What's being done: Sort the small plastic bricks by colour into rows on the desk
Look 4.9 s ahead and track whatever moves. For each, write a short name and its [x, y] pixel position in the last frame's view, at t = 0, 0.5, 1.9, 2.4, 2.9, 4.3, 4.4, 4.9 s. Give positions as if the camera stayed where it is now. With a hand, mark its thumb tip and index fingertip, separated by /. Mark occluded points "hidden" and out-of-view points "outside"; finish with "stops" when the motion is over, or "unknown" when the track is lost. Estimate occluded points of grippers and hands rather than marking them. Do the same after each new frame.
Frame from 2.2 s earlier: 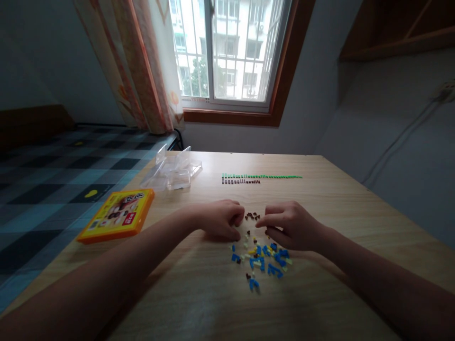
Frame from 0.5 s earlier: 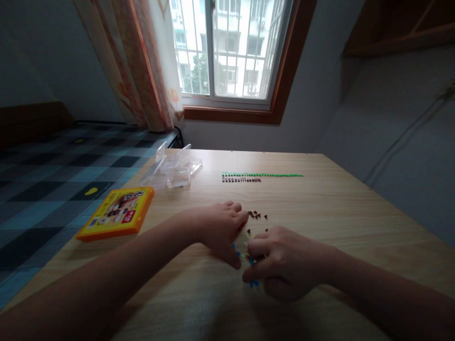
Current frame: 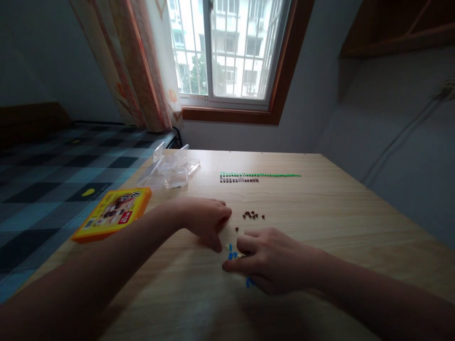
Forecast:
small brown brick: [224, 268] [226, 236] hidden hidden hidden hidden hidden hidden
small brown brick: [220, 250] [227, 221] hidden hidden hidden hidden hidden hidden
small brown brick: hidden hidden hidden hidden hidden [266, 216] [265, 216] [265, 204]
left hand: [218, 252]/[218, 229] [231, 217]/[218, 218] [242, 209]/[230, 215] [241, 201]/[227, 210] [241, 201]/[227, 210] [239, 212]/[229, 215] [239, 211]/[229, 214] [236, 201]/[227, 211]
right hand: [247, 275]/[227, 271] [261, 215]/[245, 214] [260, 254]/[255, 258] [255, 255]/[252, 258] [251, 254]/[250, 257] [272, 219]/[268, 218] [270, 219]/[266, 217] [267, 204]/[266, 205]

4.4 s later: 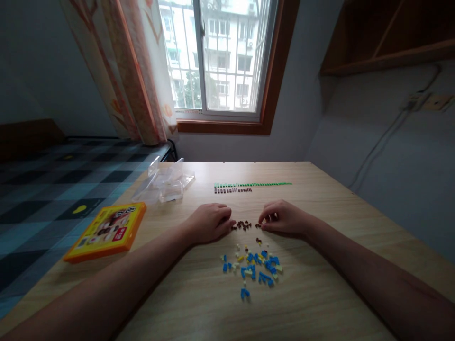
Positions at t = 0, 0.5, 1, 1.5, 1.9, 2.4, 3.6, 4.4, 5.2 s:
small brown brick: [259, 225] [259, 213] [255, 191] stops
small brown brick: [257, 225] [257, 225] [257, 225] [257, 225] [257, 225] [254, 226] [257, 196] [254, 190] [254, 190]
left hand: [234, 222]/[224, 225] [231, 212]/[222, 222] stops
right hand: [264, 228]/[260, 226] [261, 213]/[260, 215] [256, 190]/[256, 191] [254, 190]/[253, 191] [254, 192]/[253, 192] [257, 231]/[259, 225] [260, 197]/[258, 199] [256, 190]/[255, 190] [256, 224]/[255, 222]

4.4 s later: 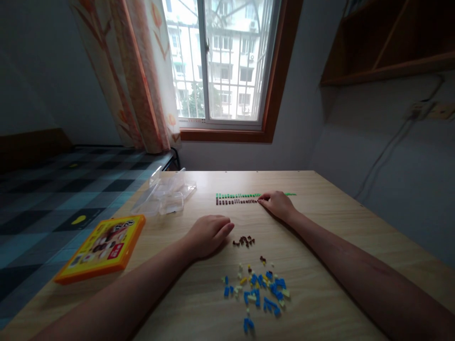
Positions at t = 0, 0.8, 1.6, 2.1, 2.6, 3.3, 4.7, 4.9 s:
small brown brick: [253, 240] [253, 240] [261, 217] [261, 201] stops
small brown brick: hidden [249, 237] [249, 237] [249, 237] [249, 237] [249, 238] [264, 201] [263, 200]
right hand: [260, 201]/[258, 201] [260, 239]/[259, 236] [266, 217]/[262, 218] [263, 201]/[262, 201] [263, 200]/[262, 201] [252, 238]/[251, 237] [267, 200]/[265, 202] [266, 200]/[264, 201]

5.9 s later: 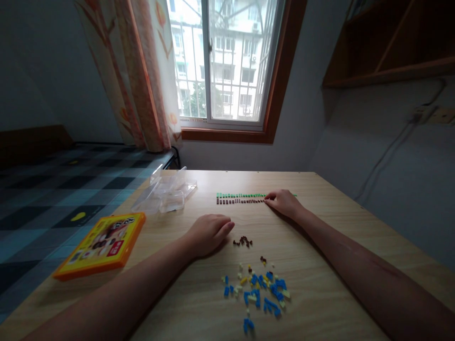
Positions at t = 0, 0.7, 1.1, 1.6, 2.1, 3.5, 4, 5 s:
small brown brick: [235, 242] [233, 243] [254, 202] [269, 202] [272, 202] [268, 200] stops
left hand: [233, 224]/[223, 236] [224, 209]/[217, 225] [226, 212]/[218, 227] [227, 214]/[218, 228] [228, 215]/[218, 230] [231, 220]/[221, 232] [236, 237]/[224, 238] [231, 222]/[225, 230]
right hand: [266, 200]/[264, 201] [235, 244]/[233, 243] [255, 204]/[253, 203] [271, 204]/[269, 204] [274, 202]/[272, 202] [270, 199]/[268, 199] [263, 208]/[262, 211] [249, 242]/[238, 237]

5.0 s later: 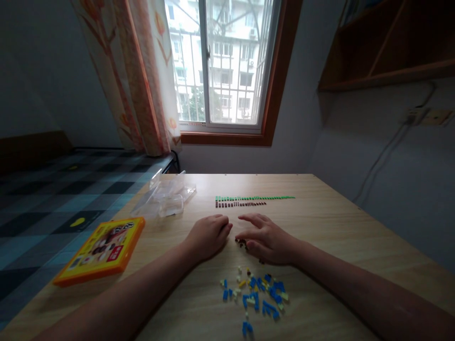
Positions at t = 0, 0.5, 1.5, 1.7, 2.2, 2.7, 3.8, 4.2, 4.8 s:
small brown brick: [237, 240] [259, 219] [269, 207] stops
right hand: [248, 246]/[238, 240] [262, 220]/[260, 220] [273, 208]/[270, 209] [273, 207]/[271, 208] [273, 210]/[268, 205] stops

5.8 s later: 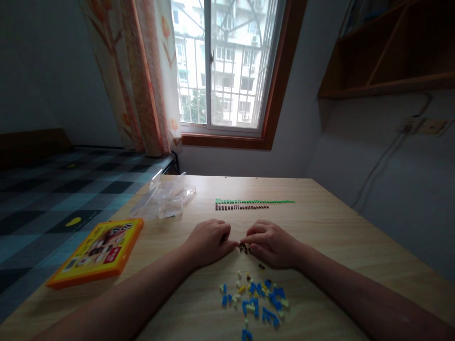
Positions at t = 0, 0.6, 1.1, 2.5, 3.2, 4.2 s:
small brown brick: [242, 242] [242, 240] [262, 220] [270, 207] stops
small brown brick: hidden [245, 241] [246, 238] [246, 238] [255, 226] [273, 206]
right hand: [252, 249]/[241, 247] [253, 244]/[243, 242] [266, 217]/[265, 226] [271, 211]/[265, 209] [260, 230]/[256, 230] [274, 206]/[273, 207]

